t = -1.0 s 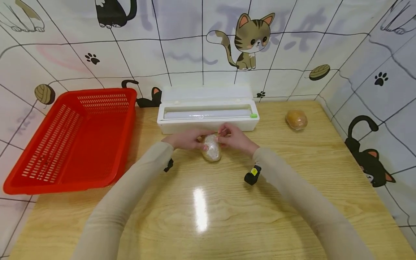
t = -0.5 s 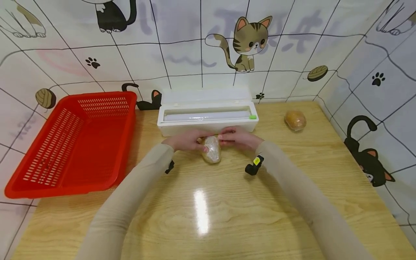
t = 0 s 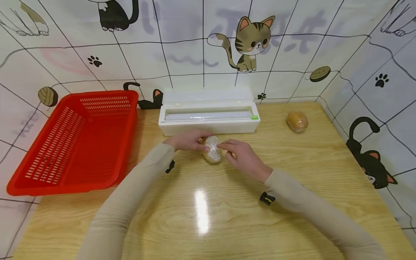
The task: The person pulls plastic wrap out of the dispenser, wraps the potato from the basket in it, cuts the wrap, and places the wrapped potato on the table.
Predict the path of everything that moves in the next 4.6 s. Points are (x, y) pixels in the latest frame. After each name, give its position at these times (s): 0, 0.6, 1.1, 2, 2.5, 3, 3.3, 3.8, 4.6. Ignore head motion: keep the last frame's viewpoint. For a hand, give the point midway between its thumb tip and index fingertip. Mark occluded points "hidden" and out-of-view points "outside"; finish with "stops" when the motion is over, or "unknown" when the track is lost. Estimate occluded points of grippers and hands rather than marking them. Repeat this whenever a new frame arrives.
left hand: (215, 143) (215, 141) (214, 142) (214, 142) (213, 142) (212, 141) (210, 143) (213, 152) (218, 148)
right hand: (225, 148) (216, 156) (214, 158) (217, 157) (216, 159) (214, 158) (215, 152) (213, 151) (214, 147)

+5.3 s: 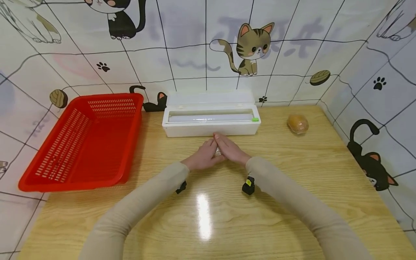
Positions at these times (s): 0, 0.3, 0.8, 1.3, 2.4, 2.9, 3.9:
plastic-wrapped yellowish potato: (218, 151) (222, 152) (219, 152) (216, 154) (213, 152) (212, 144) (206, 151)
left hand: (225, 146) (227, 146) (225, 147) (219, 158) (218, 153) (213, 144) (209, 146)
right hand: (219, 134) (222, 133) (220, 137) (215, 153) (214, 146) (215, 139) (211, 155)

